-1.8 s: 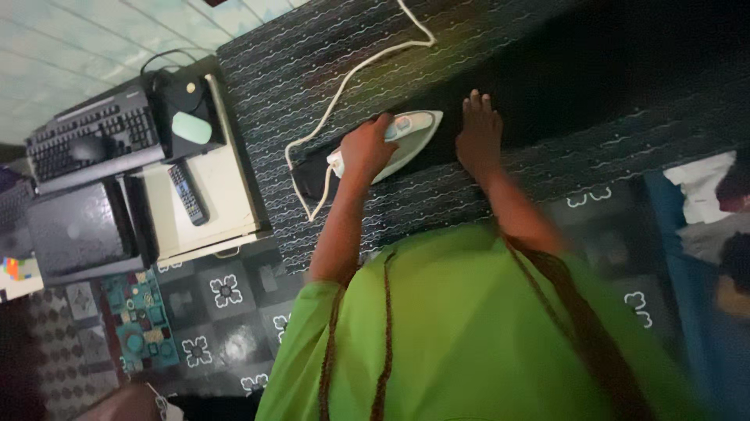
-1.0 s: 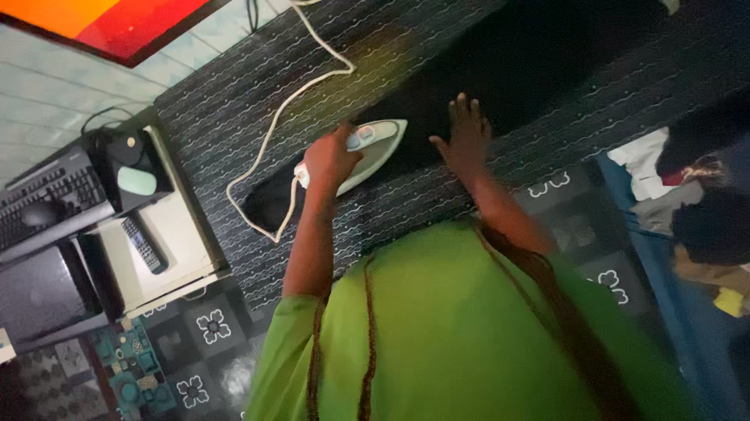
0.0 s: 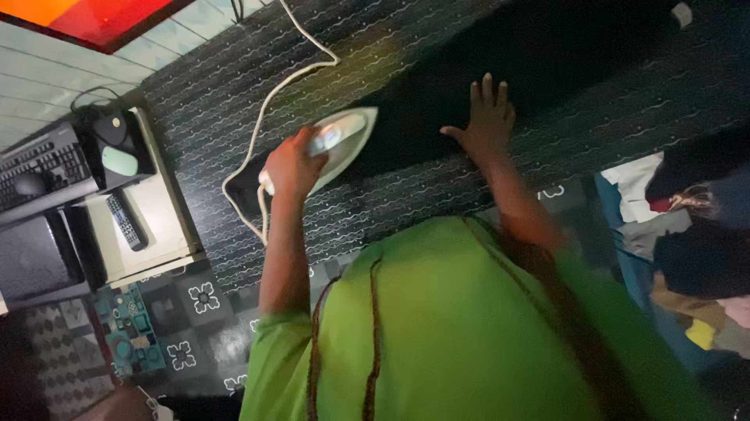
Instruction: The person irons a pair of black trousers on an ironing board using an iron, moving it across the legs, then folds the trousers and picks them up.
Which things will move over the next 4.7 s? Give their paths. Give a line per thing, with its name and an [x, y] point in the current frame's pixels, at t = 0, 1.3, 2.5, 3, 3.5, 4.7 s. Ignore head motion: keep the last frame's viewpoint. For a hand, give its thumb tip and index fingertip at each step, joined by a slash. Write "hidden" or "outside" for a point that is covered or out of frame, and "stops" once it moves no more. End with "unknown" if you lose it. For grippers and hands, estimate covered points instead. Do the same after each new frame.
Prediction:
white corded iron: [326, 150] [394, 112] [467, 95] [483, 98] [544, 66] [444, 112]
left hand: [326, 157]/[315, 130] [401, 109]/[393, 80] [476, 86]/[461, 60] [487, 95]/[474, 63] [553, 69]/[547, 34] [448, 107]/[431, 82]
right hand: [442, 131]/[477, 82] [420, 150]/[464, 97] [518, 131]/[538, 73] [582, 79]/[629, 28] [585, 85]/[635, 24] [583, 82]/[628, 25]

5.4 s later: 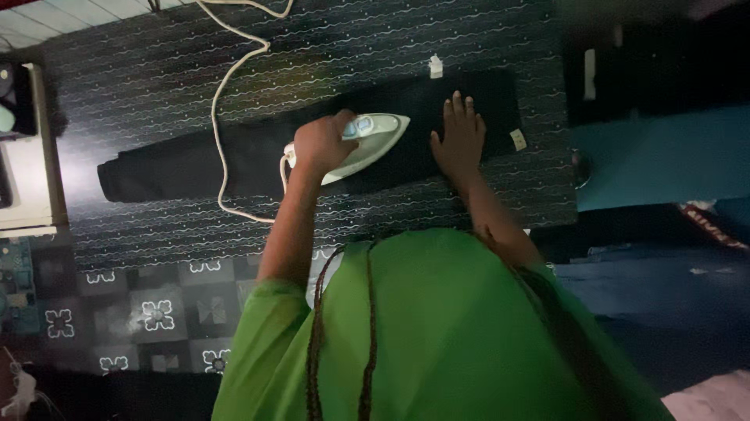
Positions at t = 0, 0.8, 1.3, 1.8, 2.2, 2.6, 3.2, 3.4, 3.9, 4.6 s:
white corded iron: [352, 145] [343, 150] [354, 142] [367, 137] [409, 127] [424, 114] [425, 145] [394, 152] [345, 155] [316, 168]
left hand: [355, 145]/[352, 118] [347, 148]/[337, 126] [362, 136]/[347, 113] [371, 136]/[359, 106] [418, 128]/[408, 101] [434, 113]/[423, 86] [432, 156]/[436, 123] [398, 158]/[398, 130] [351, 154]/[338, 128] [319, 160]/[301, 144]
right hand: [435, 134]/[450, 100] [431, 129]/[446, 95] [429, 132]/[444, 98] [455, 123]/[469, 92] [462, 127]/[478, 88] [469, 129]/[483, 91] [490, 106]/[490, 86] [485, 102]/[492, 86] [447, 123]/[475, 93] [389, 161]/[396, 123]

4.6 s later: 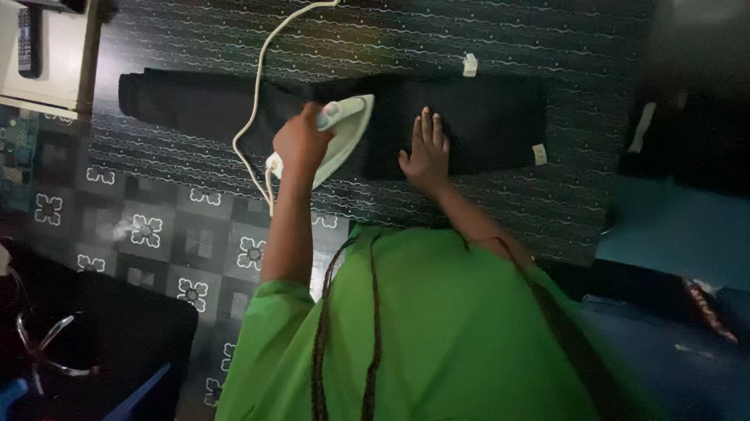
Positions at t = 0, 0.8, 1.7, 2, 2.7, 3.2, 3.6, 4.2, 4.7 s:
white corded iron: [328, 139] [312, 156] [322, 150] [325, 135] [317, 118] [290, 109] [291, 110] [307, 114] [278, 114]
left hand: [333, 133]/[319, 111] [319, 155]/[304, 133] [334, 148]/[324, 125] [343, 132]/[336, 105] [336, 112]/[327, 88] [311, 102]/[297, 78] [317, 106]/[305, 83] [329, 109]/[317, 83] [295, 110]/[282, 92]
right hand: [403, 152]/[420, 117] [423, 151]/[437, 114] [422, 151]/[432, 116] [400, 143]/[409, 113] [396, 139]/[404, 107] [393, 143]/[404, 112] [395, 142]/[404, 112] [382, 127]/[401, 98] [379, 129]/[395, 98]

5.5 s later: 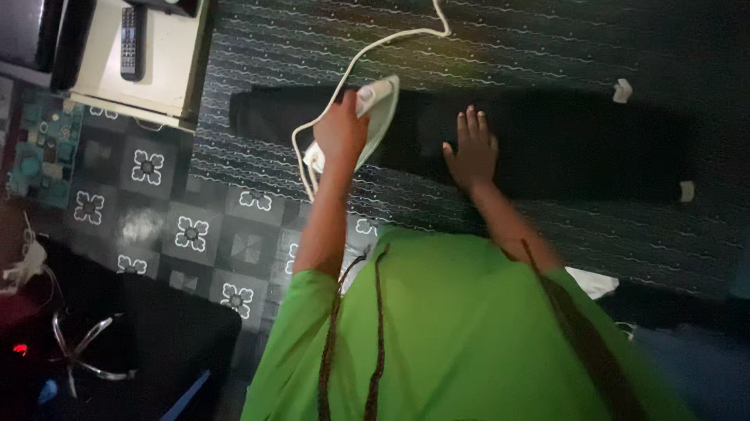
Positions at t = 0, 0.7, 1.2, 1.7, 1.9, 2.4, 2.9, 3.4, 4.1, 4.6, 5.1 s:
white corded iron: [359, 125] [322, 88] [259, 37] [259, 39] [277, 28] [277, 28] [277, 28] [277, 28] [264, 31] [317, 44] [393, 98]
black trousers: [457, 138] [457, 138] [457, 138] [457, 138] [465, 156] [497, 184] [527, 206] [478, 136] [474, 160] stops
left hand: [367, 116]/[354, 99] [303, 71]/[308, 67] [257, 65]/[226, 41] [247, 73]/[216, 58] [290, 97]/[283, 80] [336, 144]/[344, 141] [354, 198]/[346, 182] [269, 148]/[269, 138] [257, 70]/[216, 39] [287, 48]/[275, 28] [354, 48]/[354, 47]
right hand: [447, 145]/[465, 114] [454, 157]/[461, 129] [454, 161]/[461, 131] [573, 140]/[575, 103] [607, 137]/[609, 113] [668, 167]/[665, 152] [714, 181]/[717, 169] [635, 198]/[632, 180] [538, 176]/[586, 143] [510, 174]/[565, 152] [553, 152]/[584, 134]

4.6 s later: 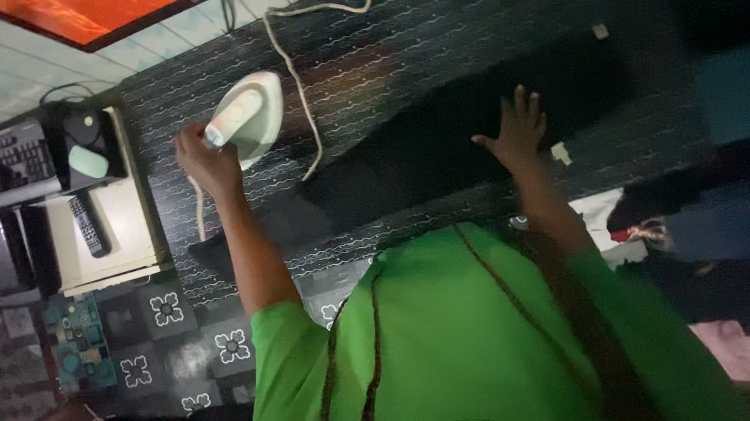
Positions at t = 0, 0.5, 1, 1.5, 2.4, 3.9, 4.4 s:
white corded iron: [241, 122] [311, 129] [447, 99] [503, 95] [477, 114] [431, 137] [428, 148]
left hand: [224, 138]/[206, 128] [266, 108]/[264, 108] [405, 93]/[416, 73] [466, 105]/[472, 83] [446, 136]/[437, 104] [418, 165]/[408, 134] [410, 154]/[403, 127]
right hand: [471, 139]/[507, 94] [497, 100]/[514, 71] [527, 68]/[544, 43] [538, 71]/[541, 43] [544, 70]/[535, 47] [465, 96]/[468, 68] [484, 96]/[488, 73]

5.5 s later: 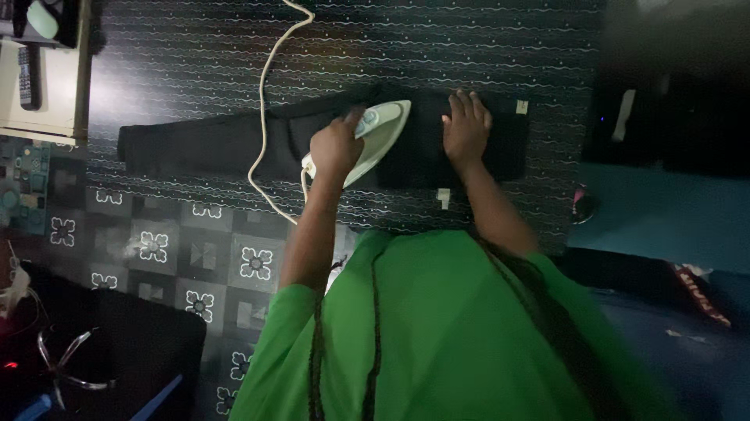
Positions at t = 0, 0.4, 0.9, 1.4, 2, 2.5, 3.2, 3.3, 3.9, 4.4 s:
white corded iron: [362, 143] [358, 135] [336, 149] [335, 147] [338, 163] [335, 158] [305, 155] stops
left hand: [355, 136]/[360, 109] [350, 126]/[350, 99] [325, 138]/[329, 114] [322, 135]/[322, 112] [331, 161]/[341, 135] [328, 151]/[338, 127] [298, 143]/[304, 122] [302, 139]/[312, 125] [302, 136]/[311, 119] [295, 138]/[307, 121]
right hand: [445, 116]/[454, 96] [449, 117]/[456, 97] [456, 120]/[465, 97] [456, 124]/[466, 101] [413, 143]/[422, 118] [413, 150]/[421, 124] [417, 151]/[425, 122] stops

